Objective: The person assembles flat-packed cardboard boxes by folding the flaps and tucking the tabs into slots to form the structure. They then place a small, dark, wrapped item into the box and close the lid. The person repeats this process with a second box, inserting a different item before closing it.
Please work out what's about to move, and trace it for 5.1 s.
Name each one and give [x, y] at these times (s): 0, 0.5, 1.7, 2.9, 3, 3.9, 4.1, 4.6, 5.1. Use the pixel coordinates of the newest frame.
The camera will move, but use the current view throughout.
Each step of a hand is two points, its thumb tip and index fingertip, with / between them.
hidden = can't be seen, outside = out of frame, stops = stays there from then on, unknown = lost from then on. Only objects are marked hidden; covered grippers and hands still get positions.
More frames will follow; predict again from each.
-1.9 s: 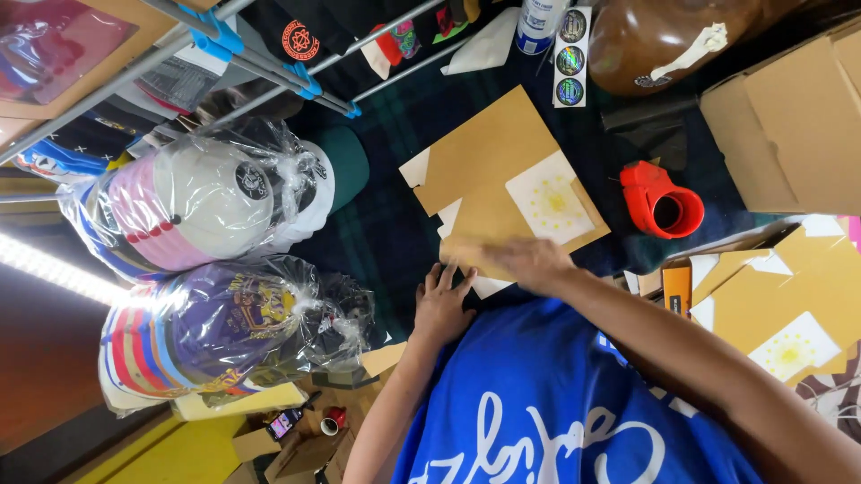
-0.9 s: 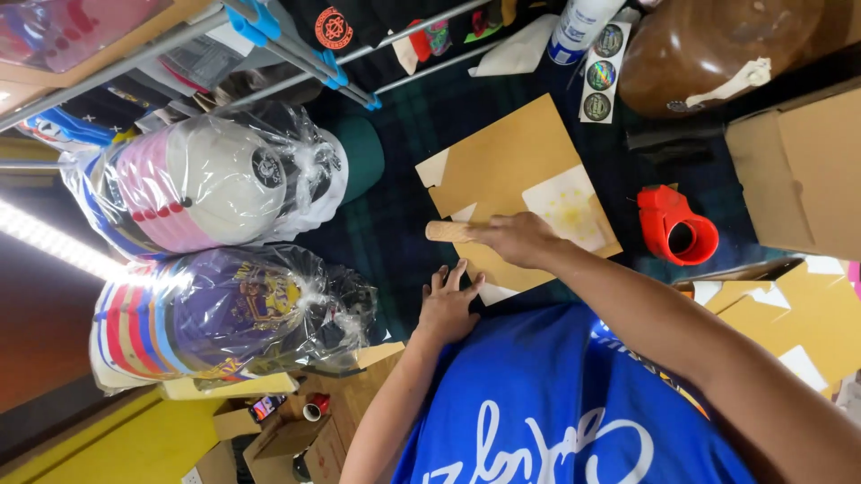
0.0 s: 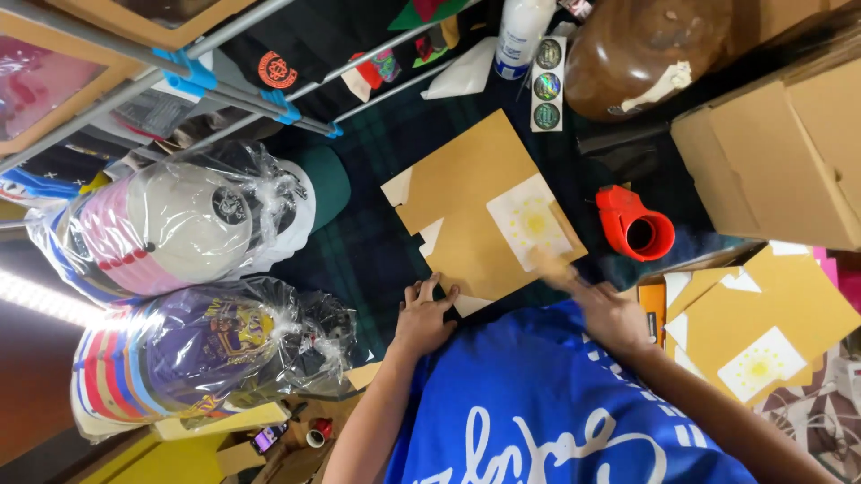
wooden hand brush: [558, 273] [512, 315] [697, 210] [474, 289] [499, 277] [683, 204] [688, 219] stops
tan cardboard window box: [482, 211] [485, 205] [474, 223] [460, 219] [461, 220] [467, 223] [469, 222] [463, 217] [461, 217]
left hand: [455, 324]/[457, 289] [469, 315]/[457, 287] [399, 320]/[397, 298] [424, 325]/[420, 295] [421, 323]/[420, 296] [420, 283]/[388, 258] [400, 274]/[387, 246] [351, 237]/[334, 243] [376, 241]/[366, 233]
right hand: [577, 297]/[568, 285] [544, 312]/[538, 308] [740, 237]/[709, 222] [506, 298]/[507, 301] [510, 292]/[512, 291] [699, 253]/[687, 237] [675, 240]/[667, 232] [532, 228]/[563, 223] [507, 247]/[537, 243]

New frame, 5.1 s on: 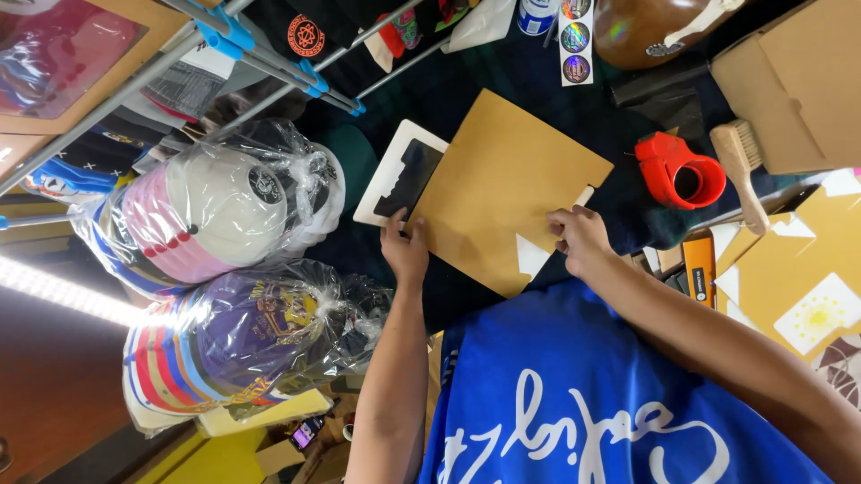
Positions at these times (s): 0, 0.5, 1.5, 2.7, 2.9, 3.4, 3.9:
tan cardboard window box: [498, 188] [502, 197] [470, 214] [531, 243] [527, 233] [488, 254] [473, 228]
left hand: [414, 220]/[403, 214] [392, 241]/[392, 228] [399, 252]/[403, 247] [412, 262]/[416, 260] [418, 253]/[423, 263] [403, 300]/[344, 237] [448, 288]/[443, 289]
right hand: [548, 215]/[576, 210] [569, 199]/[571, 204] [529, 260]/[544, 248] [669, 278]/[630, 213] [615, 296]/[601, 241] [529, 307]/[528, 297] [546, 191]/[533, 201]

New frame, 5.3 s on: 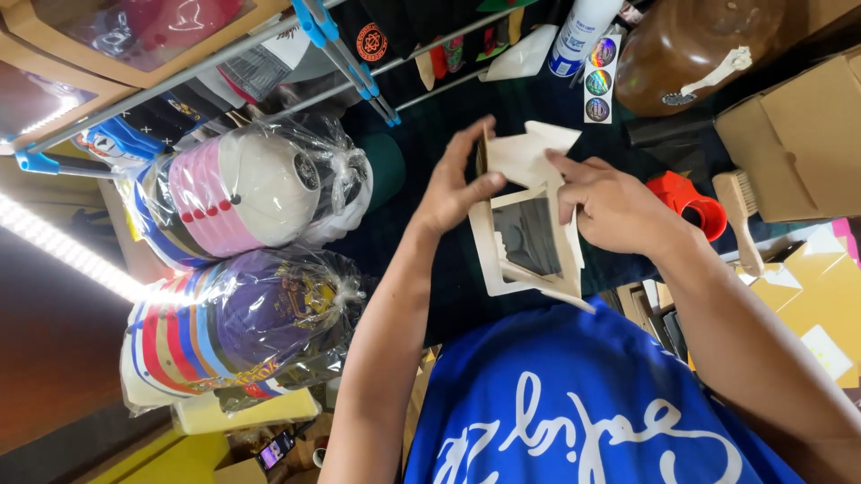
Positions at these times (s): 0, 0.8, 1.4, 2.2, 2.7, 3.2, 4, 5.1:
tan cardboard window box: [529, 215] [548, 232] [559, 231] [547, 233] [553, 250] stops
left hand: [504, 183]/[490, 122] [545, 212]/[504, 157] [543, 216]/[501, 182] [539, 229]/[497, 190] [545, 234]/[510, 204] [542, 234]/[504, 206] [547, 220]/[530, 206] [541, 234]/[531, 201]
right hand: [588, 205]/[567, 220] [607, 343]/[566, 292] [554, 272]/[567, 244] [553, 271]/[549, 244] [523, 195]/[521, 141] [543, 216]/[536, 202] [588, 211]/[585, 199] [548, 242]/[554, 223]

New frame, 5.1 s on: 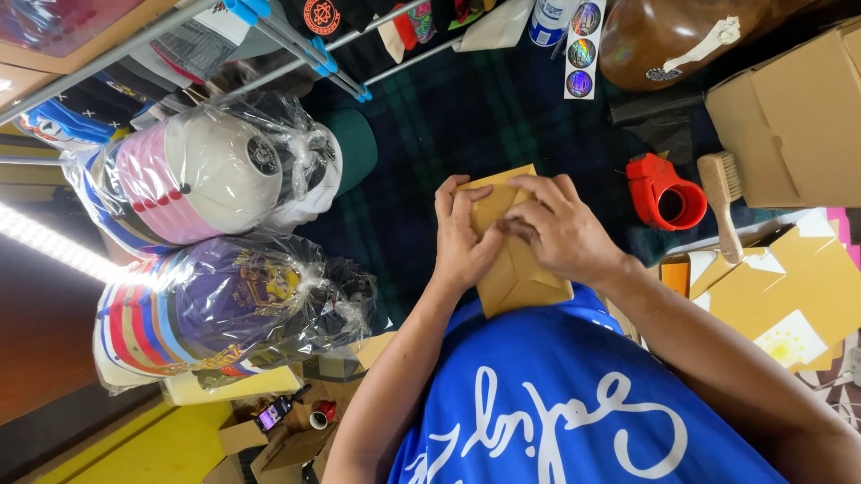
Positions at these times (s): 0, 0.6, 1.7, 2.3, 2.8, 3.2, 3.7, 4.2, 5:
tan cardboard window box: [514, 242] [505, 240] [467, 146] [460, 159] [472, 203] [471, 207] [477, 213] [486, 203] [492, 205]
left hand: [498, 227]/[489, 191] [492, 220]/[489, 188] [498, 305]/[493, 295] [473, 236]/[415, 183] [410, 233]/[398, 206] [425, 246]/[395, 225] [434, 253]/[403, 214] [444, 244]/[441, 228] [488, 280]/[452, 236]
right hand: [505, 235]/[511, 215] [514, 235]/[529, 181] [559, 195]/[557, 178] [486, 244]/[525, 169] [542, 255]/[550, 176] [539, 266]/[525, 190] [555, 206]/[533, 180] [519, 193]/[559, 160] [496, 206]/[503, 183]

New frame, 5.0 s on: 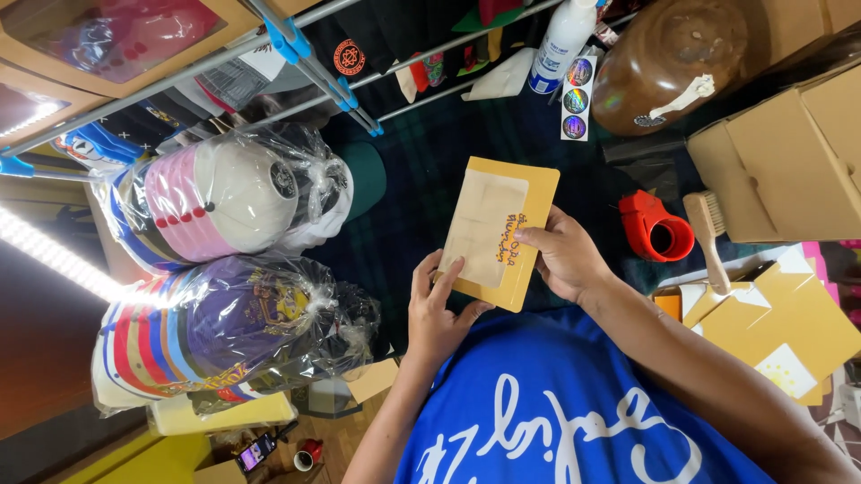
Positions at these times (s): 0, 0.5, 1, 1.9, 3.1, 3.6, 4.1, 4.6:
tan cardboard window box: [498, 233] [491, 226] [481, 237] [491, 229] [331, 438] [327, 442] [314, 423] [314, 423]
left hand: [493, 304]/[460, 261] [465, 290]/[452, 264] [486, 311]/[451, 247] [449, 309]/[418, 275] outside [327, 481]/outside [372, 431]/[373, 428] [381, 391]/[379, 367]
right hand: [503, 233]/[509, 212] [528, 206]/[531, 211] [535, 189]/[526, 167] [564, 211]/[557, 206] [411, 377]/[372, 335] [389, 347]/[385, 324] [410, 325]/[414, 302] [501, 313]/[506, 293]

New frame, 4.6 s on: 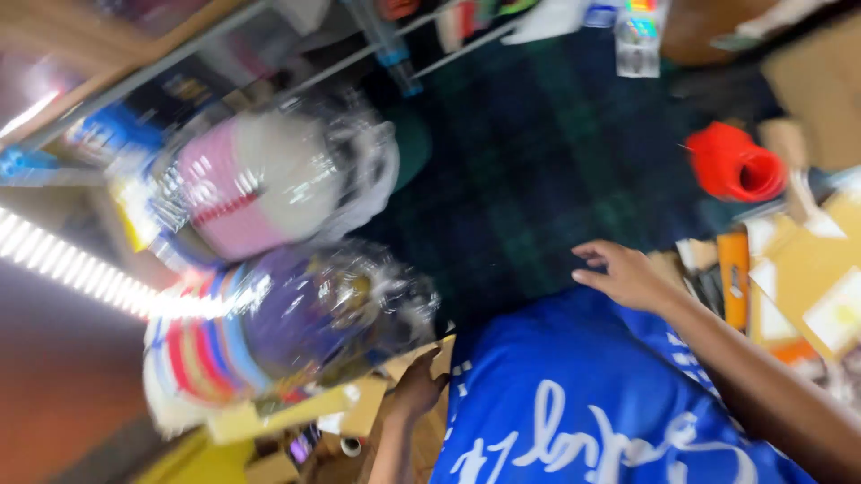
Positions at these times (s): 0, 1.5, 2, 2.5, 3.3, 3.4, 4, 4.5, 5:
tan cardboard window box: [821, 276] outside outside [624, 239] [749, 127] [735, 126] [641, 156] [625, 176] [620, 175]
left hand: [448, 373]/[438, 348] [678, 286]/[680, 261] [614, 248]/[632, 223] [493, 277]/[463, 236] [583, 241]/[585, 209] [592, 238]/[592, 210] [646, 238]/[644, 238] [534, 271]/[452, 187] [544, 264]/[502, 252]
right hand: [576, 277]/[575, 255] outside outside [673, 224]/[709, 165] [660, 194]/[687, 107] [650, 186]/[651, 133] [596, 178]/[609, 167] [614, 181]/[609, 169] [678, 166]/[642, 165]

